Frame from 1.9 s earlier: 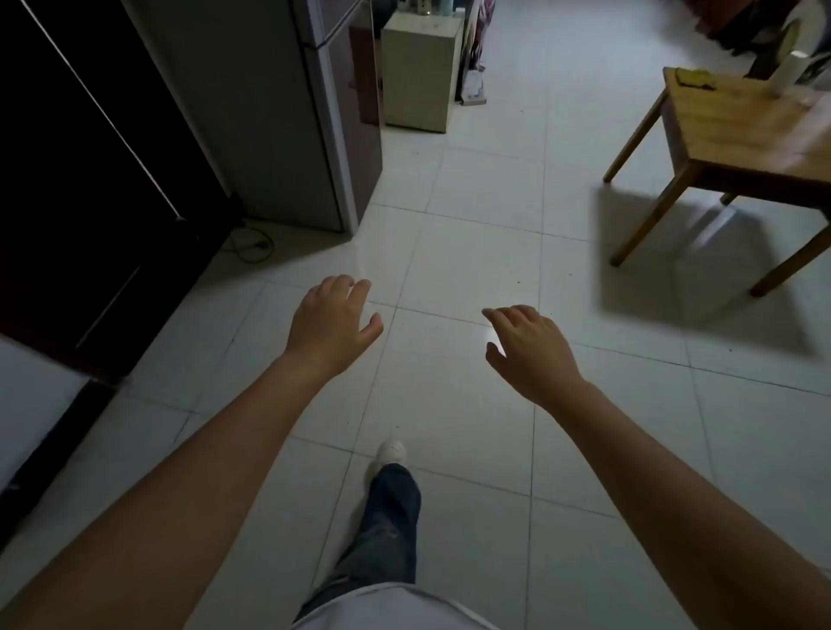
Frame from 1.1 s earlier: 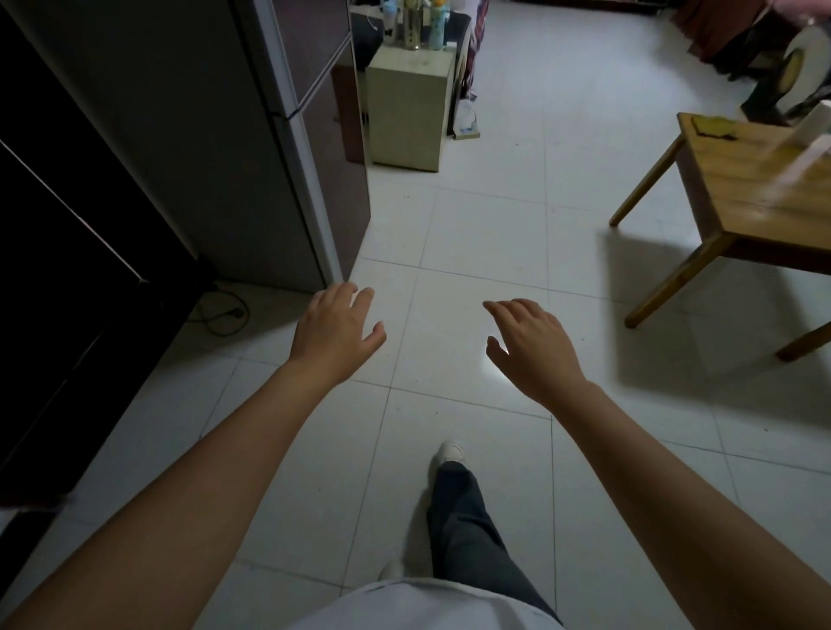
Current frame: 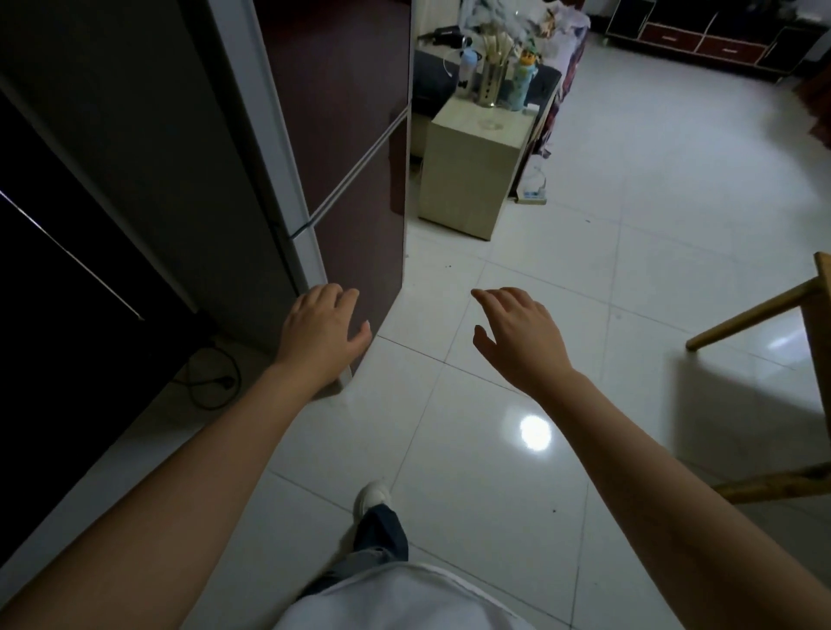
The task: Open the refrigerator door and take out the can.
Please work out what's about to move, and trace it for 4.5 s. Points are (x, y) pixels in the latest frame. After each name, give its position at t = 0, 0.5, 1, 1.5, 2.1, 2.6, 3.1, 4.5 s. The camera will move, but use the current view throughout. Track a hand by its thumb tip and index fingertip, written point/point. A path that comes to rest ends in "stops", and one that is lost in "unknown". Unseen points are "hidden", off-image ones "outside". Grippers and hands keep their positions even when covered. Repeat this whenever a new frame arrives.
dark red upper refrigerator door: (332, 88) (332, 88) (332, 88) (332, 88) (332, 88) outside outside outside
left hand: (367, 318)/(353, 284) (328, 263)/(312, 238) (258, 123)/(223, 86) (198, 8)/outside outside (188, 23)/outside (191, 30)/outside (343, 69)/outside
right hand: (476, 325)/(477, 287) (421, 253)/(420, 219) (374, 110)/(367, 58) outside outside outside outside outside

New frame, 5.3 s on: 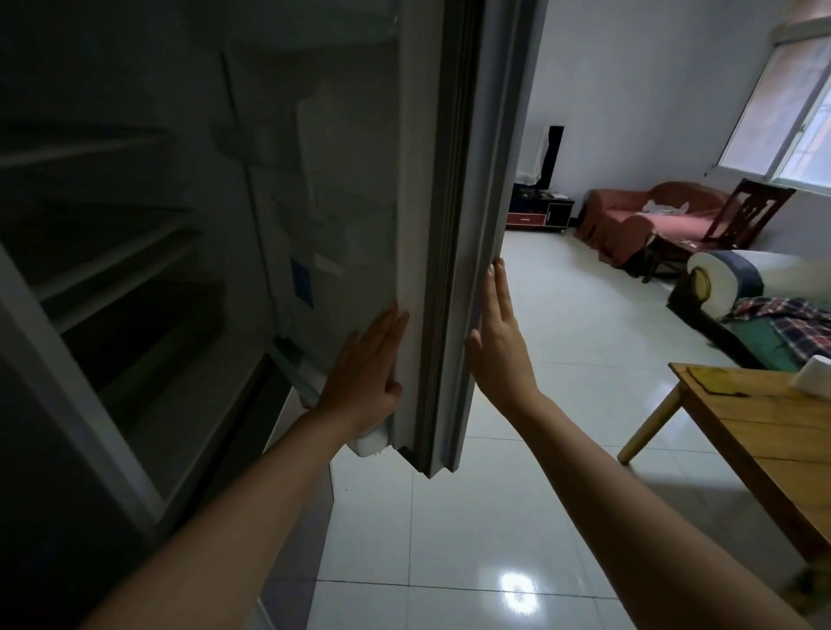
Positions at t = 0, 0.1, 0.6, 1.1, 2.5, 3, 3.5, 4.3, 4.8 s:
dark red upper refrigerator door: (383, 227) (389, 225) (395, 217) (400, 221) stops
blue drink can: hidden hidden (425, 356) (425, 356) (425, 356) (428, 349) (429, 348) (448, 320) (502, 330)
left hand: (400, 374)/(405, 303) (414, 367)/(418, 298) (417, 365)/(426, 315) (414, 418)/(422, 376) (402, 382)/(409, 345) (380, 375)/(394, 344) (378, 373)/(394, 346) (381, 378)/(392, 347) (395, 369)/(401, 344)
right hand: (477, 326)/(493, 261) (484, 320)/(500, 256) (502, 294)/(520, 235) (512, 277)/(533, 224) (454, 350)/(465, 325) (415, 357)/(437, 338) (414, 357)/(442, 340) (437, 323)/(463, 300) (492, 336)/(519, 311)

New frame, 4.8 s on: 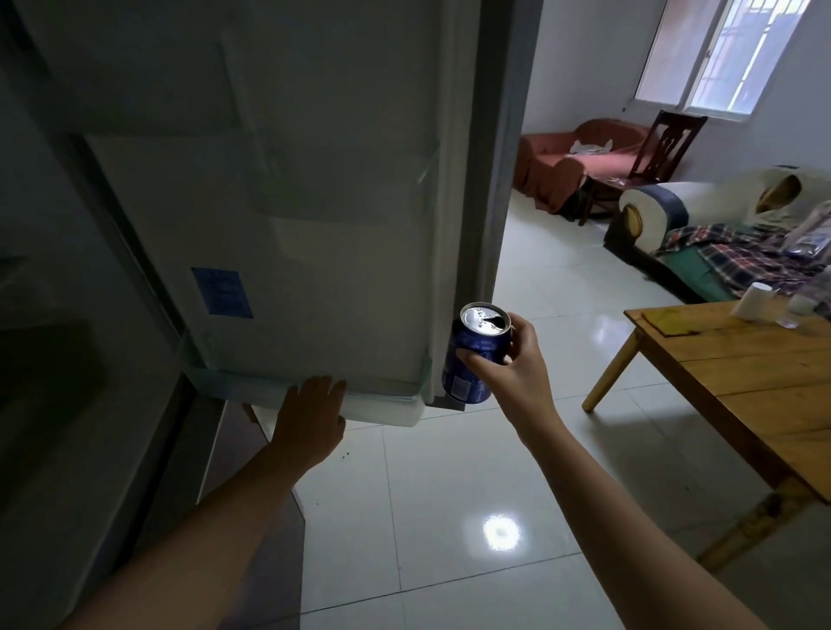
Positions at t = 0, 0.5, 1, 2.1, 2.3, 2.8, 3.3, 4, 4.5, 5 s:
dark red upper refrigerator door: (305, 208) (305, 208) (349, 191) (352, 239) (343, 264) (196, 338) outside outside outside outside
blue drink can: (476, 352) (644, 314) (746, 279) (656, 330) (634, 362) (529, 480) outside outside outside outside
left hand: (342, 407)/(345, 370) (447, 349)/(451, 308) (499, 274)/(516, 236) (487, 328)/(476, 301) (466, 366)/(456, 337) (329, 490)/(315, 449) outside outside outside outside/(400, 608)
right hand: (462, 356)/(492, 315) (577, 321)/(596, 280) (650, 292)/(665, 253) (569, 336)/(568, 286) (547, 362)/(542, 304) (442, 457)/(441, 372) (229, 618)/(250, 480) outside/(133, 542) outside/(238, 541) (433, 609)/(439, 519)

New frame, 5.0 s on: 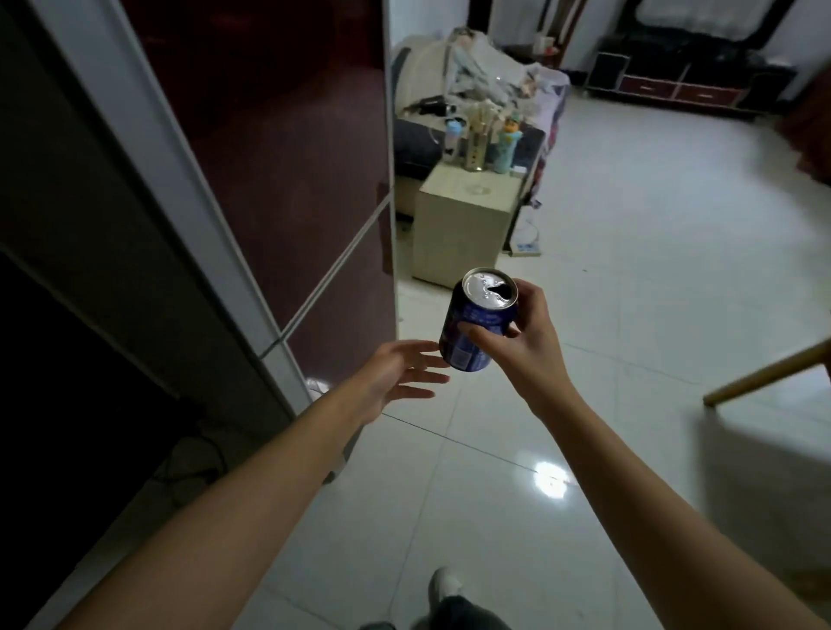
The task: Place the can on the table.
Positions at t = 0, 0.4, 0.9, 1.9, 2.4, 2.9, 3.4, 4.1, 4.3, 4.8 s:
blue drink can: (478, 318) (611, 452) outside hidden hidden hidden hidden outside outside outside
left hand: (419, 349)/(442, 350) (528, 462)/(561, 467) outside outside outside outside outside outside outside outside
right hand: (464, 330)/(494, 285) (585, 465)/(645, 432) outside unknown

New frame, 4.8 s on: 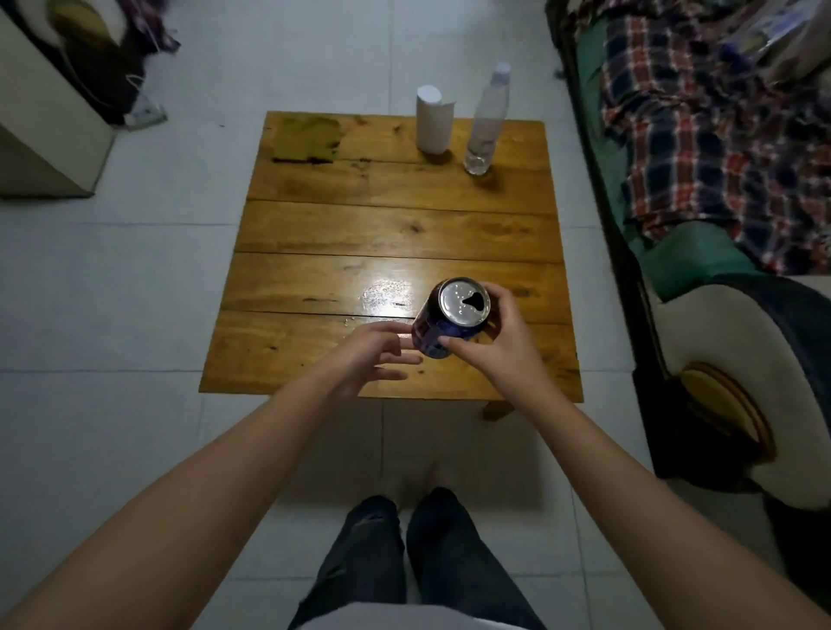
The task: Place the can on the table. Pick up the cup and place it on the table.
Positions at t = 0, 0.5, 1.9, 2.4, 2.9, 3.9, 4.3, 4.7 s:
blue drink can: (451, 317) (429, 286) (409, 244) (408, 242) (408, 242) (408, 242) (408, 242) hidden
left hand: (393, 353)/(419, 332) (395, 312)/(410, 300) (383, 262)/(394, 246) (369, 260)/(374, 248) (295, 302)/(282, 277) outside outside outside
right hand: (437, 342)/(469, 285) (417, 301)/(436, 260) (396, 253)/(417, 221) (415, 255)/(429, 221) (368, 279)/(355, 241) (60, 531)/(17, 489) outside outside

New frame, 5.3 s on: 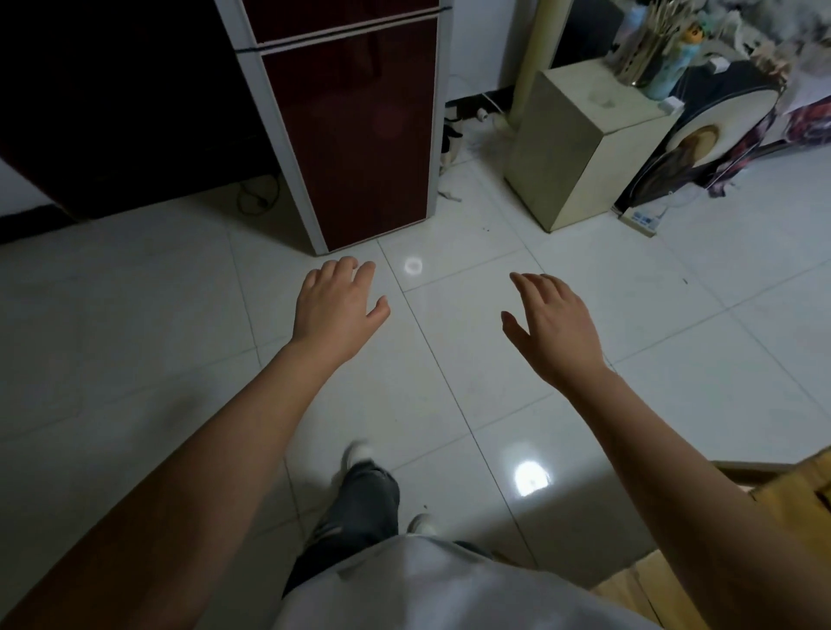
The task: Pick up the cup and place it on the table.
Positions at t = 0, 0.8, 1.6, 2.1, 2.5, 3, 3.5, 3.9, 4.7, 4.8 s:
clear plastic cup: (601, 97) (601, 97) (601, 97) (601, 97) (601, 97) (601, 97) (601, 97) (614, 97) (669, 29) (678, 22)
left hand: (381, 293)/(367, 259) (429, 99)/(427, 85) (558, 23)/(558, 13) (594, 1)/outside (610, 6)/(612, 1) (603, 57)/(604, 53) (584, 101)/(589, 93) (582, 100)/(588, 93) (645, 32)/(652, 37) (656, 26)/(662, 31)
right hand: (506, 315)/(520, 278) (515, 115)/(535, 100) (619, 49)/(634, 39) (641, 27)/(658, 23) (652, 27)/(670, 24) (629, 75)/(649, 72) (606, 91)/(633, 85) (607, 87)/(629, 83) (659, 17)/(692, 4) (667, 8)/outside

